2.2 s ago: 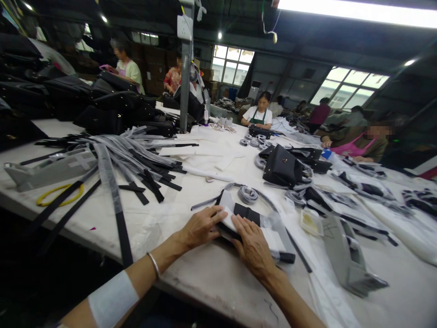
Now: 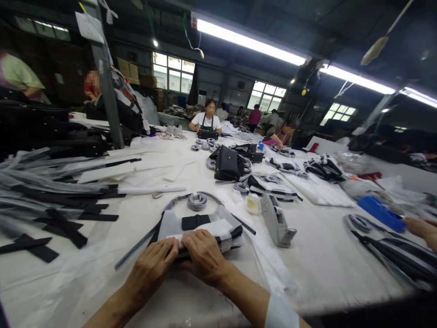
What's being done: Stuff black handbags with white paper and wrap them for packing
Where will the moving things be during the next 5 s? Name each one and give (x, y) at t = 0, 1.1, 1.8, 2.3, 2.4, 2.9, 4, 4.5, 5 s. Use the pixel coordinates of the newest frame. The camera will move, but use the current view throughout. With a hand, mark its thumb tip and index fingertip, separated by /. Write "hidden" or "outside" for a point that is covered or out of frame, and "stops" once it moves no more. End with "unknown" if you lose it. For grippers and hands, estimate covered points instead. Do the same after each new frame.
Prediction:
black handbag wrapped with white padding: (198, 233) (181, 217) (195, 221) (178, 195) (179, 196) (200, 231) (192, 235) (197, 235) (205, 236)
translucent wrapping strip: (195, 289) (195, 289) (195, 289) (195, 289) (195, 289) (195, 289) (190, 219) (187, 216) (190, 242)
left hand: (167, 255)/(178, 244) (152, 243)/(149, 232) (159, 248)/(167, 231) (157, 225)/(151, 217) (157, 228)/(153, 219) (180, 255)/(188, 247) (181, 257)/(188, 248) (181, 258)/(187, 247) (176, 259)/(185, 246)
right hand: (181, 254)/(182, 245) (234, 229)/(233, 219) (168, 271)/(167, 247) (177, 249)/(183, 229) (175, 243)/(180, 225) (192, 233)/(187, 233) (185, 210)/(190, 210) (184, 202)/(186, 205) (186, 241)/(183, 245)

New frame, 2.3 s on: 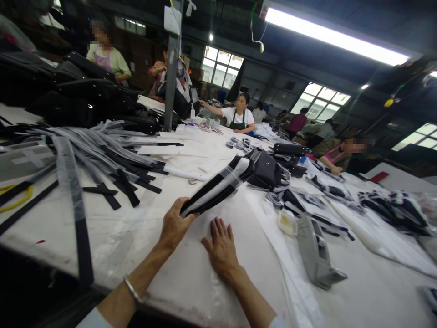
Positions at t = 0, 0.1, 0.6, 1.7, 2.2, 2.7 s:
black handbag wrapped with white padding: (217, 187) (217, 189) (233, 230) (222, 229) (228, 232) (236, 237)
translucent wrapping strip: (216, 282) (216, 282) (216, 282) (215, 212) (216, 209) (214, 234)
left hand: (195, 209)/(191, 200) (195, 212)/(192, 202) (210, 244)/(217, 240) (210, 247)/(216, 240) (210, 248)/(216, 240) (207, 248)/(216, 238)
right hand: (204, 237)/(211, 220) (203, 231)/(209, 215) (226, 229)/(221, 227) (214, 203)/(218, 204) (219, 195)/(219, 199) (216, 234)/(212, 236)

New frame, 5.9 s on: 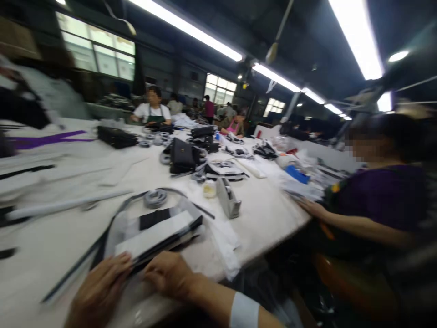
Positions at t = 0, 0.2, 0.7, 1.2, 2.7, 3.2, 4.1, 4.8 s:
translucent wrapping strip: (135, 282) (148, 279) (133, 294) (130, 302) (137, 243) (127, 247) (129, 249) (126, 253)
left hand: (132, 271)/(137, 263) (125, 269)/(130, 269) (126, 270)/(131, 269) (127, 270)/(133, 269) (137, 271)/(141, 253) (131, 273)/(141, 252) (132, 276)/(143, 254) (126, 283)/(142, 254)
right hand: (138, 280)/(141, 278) (153, 270)/(153, 275) (142, 289)/(133, 301) (128, 299)/(127, 305) (142, 238)/(139, 242) (234, 191)/(236, 194) unknown

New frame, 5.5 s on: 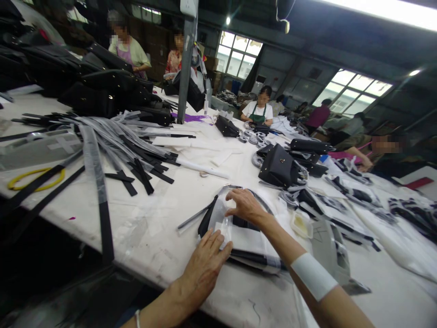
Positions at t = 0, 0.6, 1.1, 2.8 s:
left hand: (215, 256)/(232, 243) (222, 252)/(232, 245) (260, 273)/(265, 236) (248, 197)/(245, 191)
right hand: (225, 219)/(224, 204) (270, 238)/(273, 227) (269, 278)/(269, 232) (268, 251)/(255, 258)

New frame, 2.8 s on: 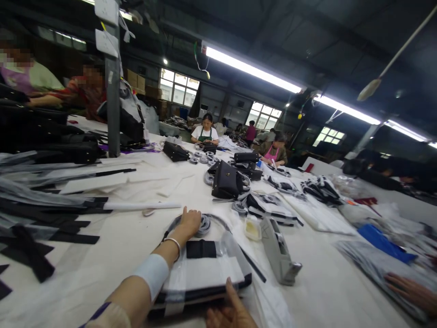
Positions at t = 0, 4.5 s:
black handbag with gold clasp: (227, 180) (198, 263)
left hand: (203, 222)/(200, 217) (126, 210)/(134, 211)
right hand: (227, 278)/(219, 293) (235, 243)/(232, 245)

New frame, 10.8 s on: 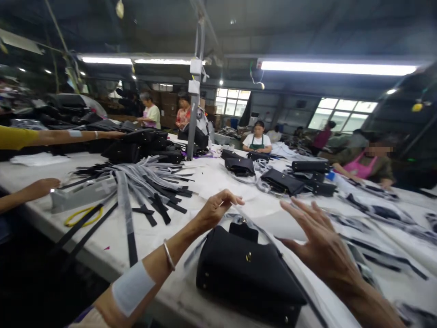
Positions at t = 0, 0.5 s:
white paper sheet: (263, 225) (242, 245)
left hand: (234, 203)/(235, 206) (213, 222)/(221, 225)
right hand: (281, 230)/(285, 202) (261, 267)/(253, 268)

